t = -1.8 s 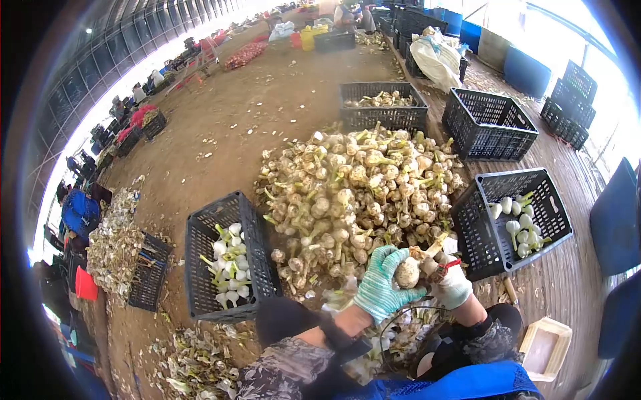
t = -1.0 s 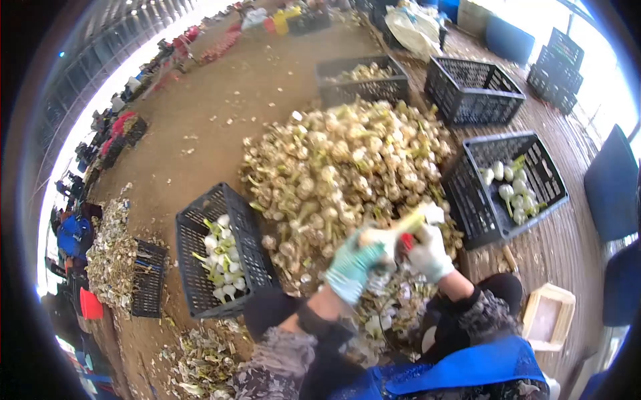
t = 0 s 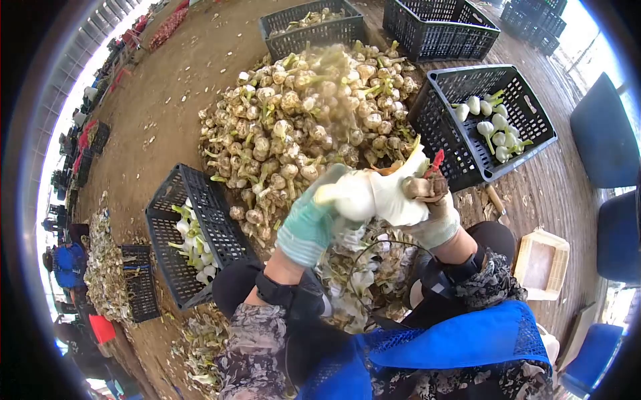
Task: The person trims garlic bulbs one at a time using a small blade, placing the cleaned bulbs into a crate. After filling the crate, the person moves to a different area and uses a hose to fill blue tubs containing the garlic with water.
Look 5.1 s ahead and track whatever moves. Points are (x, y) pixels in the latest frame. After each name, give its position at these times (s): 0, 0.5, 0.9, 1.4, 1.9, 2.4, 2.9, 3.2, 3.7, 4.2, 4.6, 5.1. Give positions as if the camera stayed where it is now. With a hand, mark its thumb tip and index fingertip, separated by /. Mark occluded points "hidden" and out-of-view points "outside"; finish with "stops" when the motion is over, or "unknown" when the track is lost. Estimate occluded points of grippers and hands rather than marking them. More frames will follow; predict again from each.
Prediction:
garlic bulb with stalk: (354, 197) (330, 223) (341, 224) (349, 223) (328, 217) (341, 206) (323, 208) (323, 223) (335, 212) (343, 203) (349, 196) (331, 160)
small red-handled blade: (436, 164) (417, 163) (383, 206) (388, 189) (387, 192) (394, 170) (380, 225) (391, 189) (359, 238) (377, 266) (390, 286) (479, 150)
left hand: (332, 195)/(341, 168) (324, 196)/(348, 199) (340, 201)/(342, 202) (337, 195)/(348, 202) (315, 185)/(337, 188) (321, 182)/(342, 180) (311, 185)/(322, 178) (312, 194)/(327, 191) (319, 182)/(339, 183) (380, 165)/(393, 173) (333, 163)/(357, 171) (327, 130)/(336, 144)
right hand: (416, 171)/(381, 171) (404, 170)/(399, 160) (356, 210)/(357, 203) (376, 194)/(369, 189) (372, 202)/(358, 202) (359, 204)/(359, 200) (356, 227)/(359, 195) (355, 211)/(352, 212) (373, 234)/(356, 192) (386, 229)/(381, 219) (389, 293)/(389, 279) (480, 153)/(479, 140)

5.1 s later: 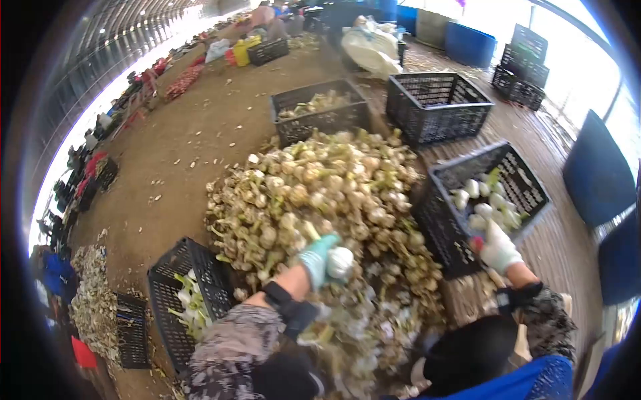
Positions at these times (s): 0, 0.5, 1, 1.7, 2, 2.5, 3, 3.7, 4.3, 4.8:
garlic bulb with stalk: (339, 261) (373, 216) (468, 196) (207, 36) hidden hidden hidden hidden hidden hidden
small red-handled blade: (477, 244) (472, 264) (471, 255) (614, 269) hidden hidden hidden hidden hidden hidden
left hand: (336, 233)/(344, 245) (376, 201)/(386, 211) (460, 178)/(470, 189) (345, 48)/(343, 66) (513, 46)/(513, 55) (563, 25)/(563, 30) unknown
right hand: (478, 247)/(477, 234) (466, 262)/(468, 246) (471, 248)/(477, 228) unknown

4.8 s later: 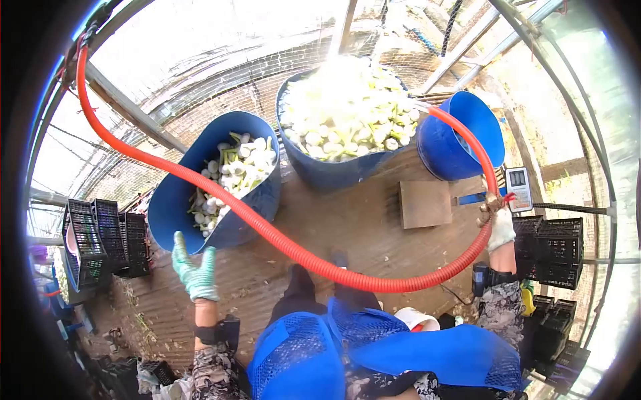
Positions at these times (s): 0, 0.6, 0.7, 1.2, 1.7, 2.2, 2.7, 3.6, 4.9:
small red-handled blade: (507, 199) (493, 170) (481, 165) (449, 122) (379, 79) (305, 77) (272, 91) (227, 132) (368, 193)
orange-red water hose: (306, 260) (323, 263) (309, 259) (248, 216) (236, 213) (230, 215) (230, 222) (229, 261) (175, 198)
left hand: (208, 251)/(177, 233) (300, 273)/(284, 230) (297, 266)/(282, 223) (301, 246)/(291, 205) (294, 225)/(281, 197) (288, 191)/(271, 172) (294, 172)/(276, 158) (267, 179)/(247, 171) (303, 367)/(300, 368)
right hand: (491, 194)/(490, 195) (477, 172)/(474, 167) (466, 166)/(464, 161) (434, 124)/(432, 125) (370, 88)/(371, 91) (307, 83)/(305, 86) (271, 94)/(272, 93) (233, 132)/(234, 127) (371, 192)/(366, 190)

